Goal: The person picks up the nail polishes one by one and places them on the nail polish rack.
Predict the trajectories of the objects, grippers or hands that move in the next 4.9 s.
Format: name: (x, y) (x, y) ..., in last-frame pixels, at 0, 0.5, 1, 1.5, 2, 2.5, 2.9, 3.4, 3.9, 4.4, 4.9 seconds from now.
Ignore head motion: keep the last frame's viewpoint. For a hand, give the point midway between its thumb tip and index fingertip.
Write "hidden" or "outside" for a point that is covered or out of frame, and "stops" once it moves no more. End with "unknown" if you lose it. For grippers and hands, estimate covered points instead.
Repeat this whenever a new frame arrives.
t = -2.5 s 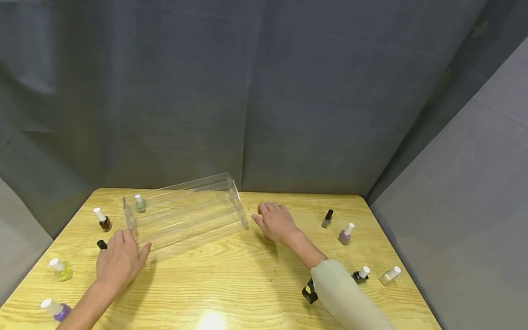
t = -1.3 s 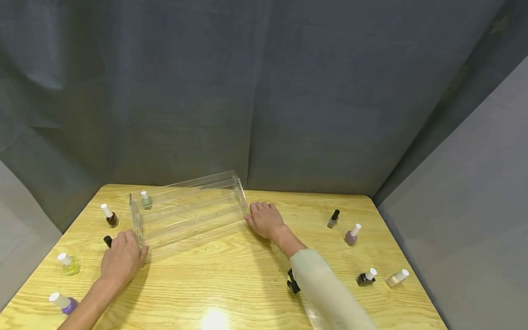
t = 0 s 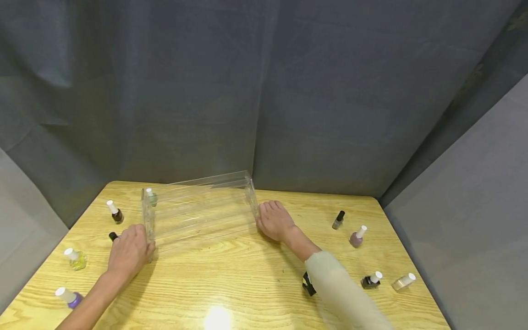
clear acrylic tiered rack: (201, 212) (213, 210) (226, 210) (237, 212) (244, 217) stops
left hand: (159, 238) (170, 233) (183, 229) (192, 229) (199, 230) stops
right hand: (268, 214) (279, 218) (292, 226) (301, 233) (307, 239) (310, 240) (310, 241) (326, 237) (360, 247) (376, 271) (375, 277)

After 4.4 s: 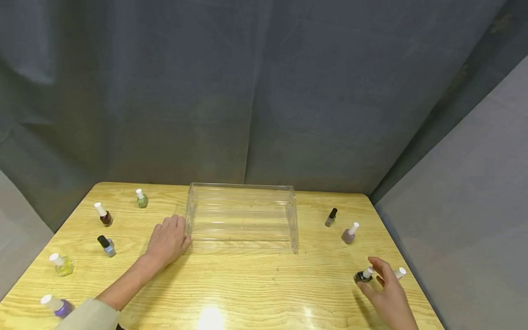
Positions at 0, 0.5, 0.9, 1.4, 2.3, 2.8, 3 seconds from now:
black nail polish with white cap: (364, 276) (364, 277) (360, 280) (351, 265) (293, 207) (260, 193) (246, 187)
right hand: (368, 267) (367, 272) (365, 276) (355, 259) (301, 205) (269, 191) (258, 186)

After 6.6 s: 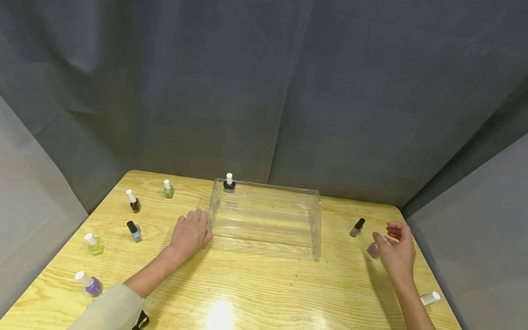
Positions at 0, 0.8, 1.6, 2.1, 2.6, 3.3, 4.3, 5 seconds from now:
mauve nail polish with white cap: (375, 249) (378, 246) (380, 237) (359, 214) (317, 195) (280, 183) (265, 185) (266, 187)
right hand: (385, 226) (383, 242) (383, 231) (362, 211) (322, 193) (284, 182) (270, 183) (272, 184)

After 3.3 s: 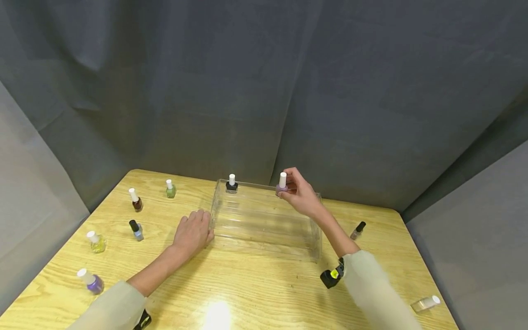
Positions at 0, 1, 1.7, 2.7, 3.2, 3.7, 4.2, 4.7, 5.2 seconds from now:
mauve nail polish with white cap: (282, 185) (267, 187) stops
gray nail polish with black cap: (358, 230) (358, 230) (358, 230) (358, 230) (358, 230) (360, 229) (360, 231) (350, 216) (327, 195)
right hand: (287, 184) (272, 185) (274, 186) (330, 194) (365, 219) (363, 226) (360, 225) (353, 211) (332, 194)

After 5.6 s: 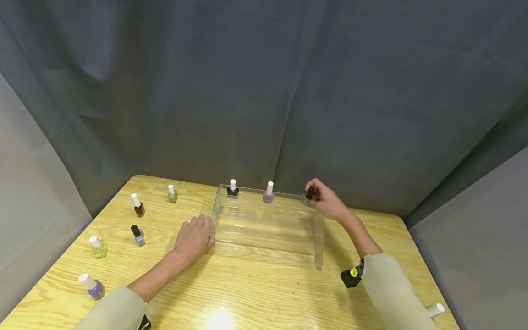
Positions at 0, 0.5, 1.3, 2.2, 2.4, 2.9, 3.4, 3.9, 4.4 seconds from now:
right hand: (315, 195) (314, 199) (327, 193) (415, 245) (428, 263) (429, 294) (428, 302) stops

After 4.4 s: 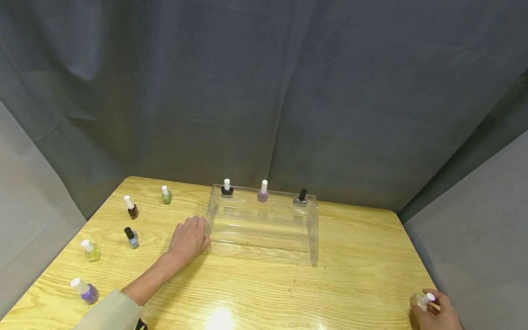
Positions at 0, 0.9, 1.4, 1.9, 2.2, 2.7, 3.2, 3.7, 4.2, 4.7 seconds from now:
clear nail polish with white cap: (422, 301) (367, 238) (314, 215) (266, 209) (246, 206) (230, 202) stops
right hand: (422, 294) (373, 234) (322, 214) (275, 206) (256, 204) (241, 200) (236, 201) (235, 202) (244, 201) (280, 211)

